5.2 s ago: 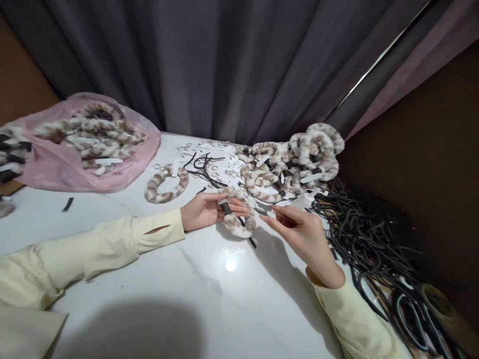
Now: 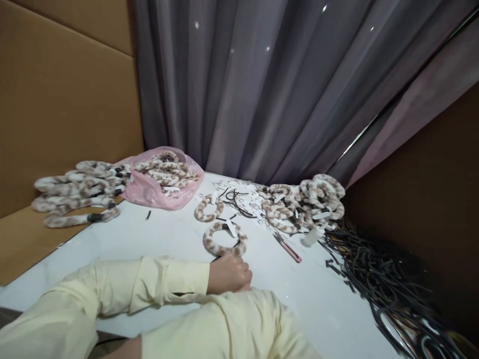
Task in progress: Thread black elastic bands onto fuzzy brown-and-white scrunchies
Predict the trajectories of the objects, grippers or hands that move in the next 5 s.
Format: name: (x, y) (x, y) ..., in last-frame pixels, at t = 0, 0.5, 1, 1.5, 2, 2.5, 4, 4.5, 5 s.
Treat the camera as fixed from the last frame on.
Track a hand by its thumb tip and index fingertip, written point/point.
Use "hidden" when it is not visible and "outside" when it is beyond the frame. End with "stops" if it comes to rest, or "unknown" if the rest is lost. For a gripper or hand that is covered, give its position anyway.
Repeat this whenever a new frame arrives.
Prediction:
fuzzy brown-and-white scrunchie: (225, 239) (225, 239) (222, 238) (219, 237) (233, 233) (220, 230) (230, 238) (230, 236) (226, 236)
black elastic band: hidden hidden hidden (231, 205) (222, 254) (232, 247) (256, 244) (251, 245) (247, 247)
left hand: (247, 281)/(242, 278) (251, 281)/(243, 278) (251, 266)/(248, 265) (249, 263)/(249, 252) (242, 239)/(235, 242) (227, 223)/(223, 231) (238, 255)/(244, 255) (245, 263)/(247, 256) (247, 266)/(242, 253)

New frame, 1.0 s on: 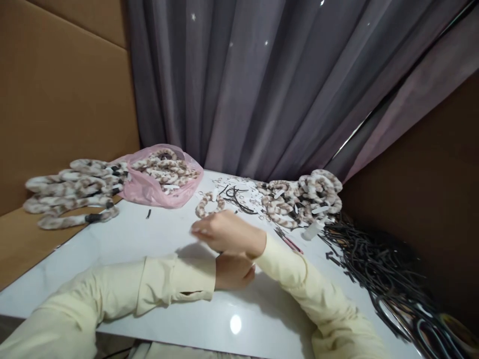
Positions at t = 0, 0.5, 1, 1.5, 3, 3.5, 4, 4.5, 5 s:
fuzzy brown-and-white scrunchie: (225, 236) (222, 235) (236, 230) (223, 228) (234, 235) (234, 233) (229, 234) stops
black elastic band: hidden (232, 203) (227, 252) (235, 244) (261, 241) (255, 241) (251, 244) stops
left hand: (256, 262)/(252, 261) (253, 259)/(252, 248) (245, 236)/(238, 239) (230, 220)/(227, 228) (243, 252)/(248, 252) (250, 260)/(251, 252) (252, 262)/(246, 250) (253, 253)/(246, 249) (251, 250)/(247, 245)
right hand: (196, 234)/(200, 233) (233, 204)/(232, 202) (238, 265)/(232, 265) (240, 251)/(233, 245) (255, 242)/(251, 242) (258, 241)/(251, 242) (256, 245)/(249, 249) stops

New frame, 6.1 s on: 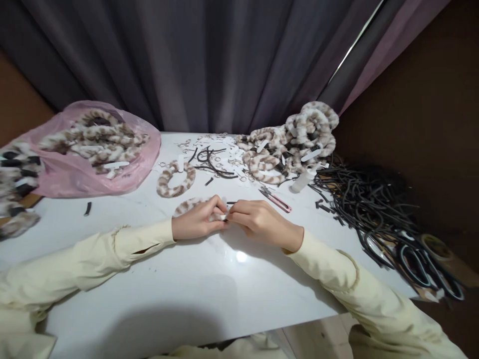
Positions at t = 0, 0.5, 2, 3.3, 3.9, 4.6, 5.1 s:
fuzzy brown-and-white scrunchie: (197, 208) (198, 207) (206, 207) (206, 208) (220, 208) (222, 206) (219, 211)
left hand: (228, 225)/(224, 214) (228, 219)/(222, 212) (217, 230)/(225, 227) (218, 194)/(213, 192) (223, 204)/(219, 196) (215, 210)/(222, 208) (233, 216)/(222, 209)
right hand: (234, 218)/(230, 223) (243, 213)/(232, 217) (222, 215)/(213, 210) (227, 213)/(219, 202) (219, 217)/(219, 218) (232, 212)/(225, 194) (236, 210)/(226, 203)

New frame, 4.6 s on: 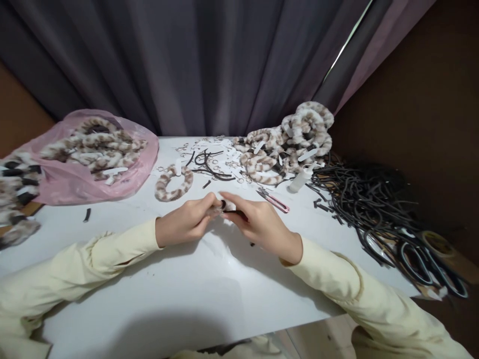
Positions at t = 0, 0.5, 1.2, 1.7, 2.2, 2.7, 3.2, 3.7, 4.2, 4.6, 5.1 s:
fuzzy brown-and-white scrunchie: (219, 208) (216, 213) (217, 208) (222, 217) (218, 221) (223, 217) (224, 223) (223, 221) (200, 210) (213, 204) (219, 210)
black elastic band: (228, 209) (229, 211) (240, 213) (252, 257) (238, 253) (237, 255) (252, 255) (248, 242) (220, 211) (218, 206) (228, 211)
left hand: (212, 212)/(219, 211) (229, 218)/(218, 211) (225, 206)/(213, 209) (232, 218)/(222, 220) (230, 208)/(223, 221) (233, 222)/(224, 223) (227, 228)/(221, 232) (227, 224)/(226, 224) (214, 196)/(214, 198) (220, 197)/(211, 202) (221, 211)/(218, 218)
right hand: (228, 214)/(221, 197) (232, 212)/(223, 205) (228, 217)/(223, 204) (229, 216)/(228, 212) (230, 217)/(231, 215) (231, 221)/(230, 216) (228, 213)/(222, 218) (227, 209)/(219, 205) (219, 224)/(217, 200) (213, 213)/(219, 226) (241, 219)/(230, 223)

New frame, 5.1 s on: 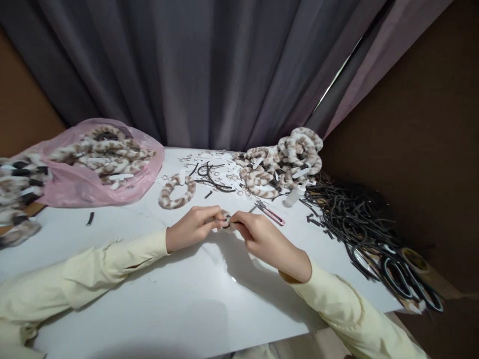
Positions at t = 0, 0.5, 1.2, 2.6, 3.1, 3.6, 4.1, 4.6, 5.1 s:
fuzzy brown-and-white scrunchie: (221, 219) (223, 225) (227, 227) (223, 221) (211, 218) (210, 216) (217, 216) (219, 218) (219, 228)
black elastic band: (230, 220) (223, 213) (216, 212) (220, 218) (214, 213) (215, 207) (215, 229) (221, 209) (222, 206)
left hand: (223, 221)/(220, 227) (213, 225)/(222, 221) (212, 230)/(226, 236) (218, 223)/(219, 231) (221, 205)/(211, 214) (215, 197)/(208, 205) (208, 205)/(214, 212) (210, 207)/(212, 217) (218, 205)/(215, 214)
right hand: (241, 229)/(231, 232) (236, 215)/(229, 222) (226, 219)/(225, 222) (233, 223)/(225, 223) (230, 226)/(219, 219) (211, 216)/(218, 230) (217, 224)/(224, 239) (227, 202)/(229, 213) (232, 194)/(232, 204)

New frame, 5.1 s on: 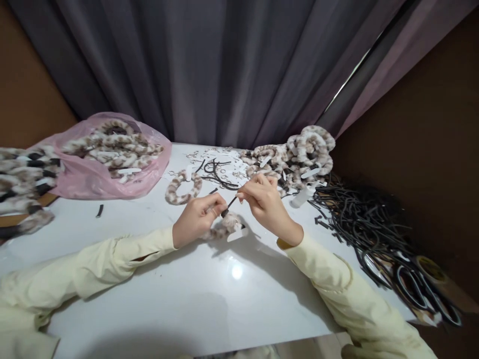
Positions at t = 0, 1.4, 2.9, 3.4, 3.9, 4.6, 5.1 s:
fuzzy brown-and-white scrunchie: (226, 226) (234, 222) (227, 217) (225, 230) (231, 229) (213, 209) (215, 213)
black elastic band: (230, 204) (229, 209) (229, 209) (229, 212) (231, 220) (218, 195) (223, 200)
left hand: (226, 203)/(222, 212) (224, 217)/(231, 219) (226, 203)/(225, 207) (229, 205)/(225, 212) (227, 219)/(236, 221) (219, 197)/(211, 200) (223, 191)/(217, 191)
right hand: (240, 192)/(240, 203) (229, 201)/(228, 206) (243, 213)/(238, 219) (230, 199)/(243, 209) (226, 211)/(229, 223) (219, 218)/(216, 205) (218, 211)/(225, 226)

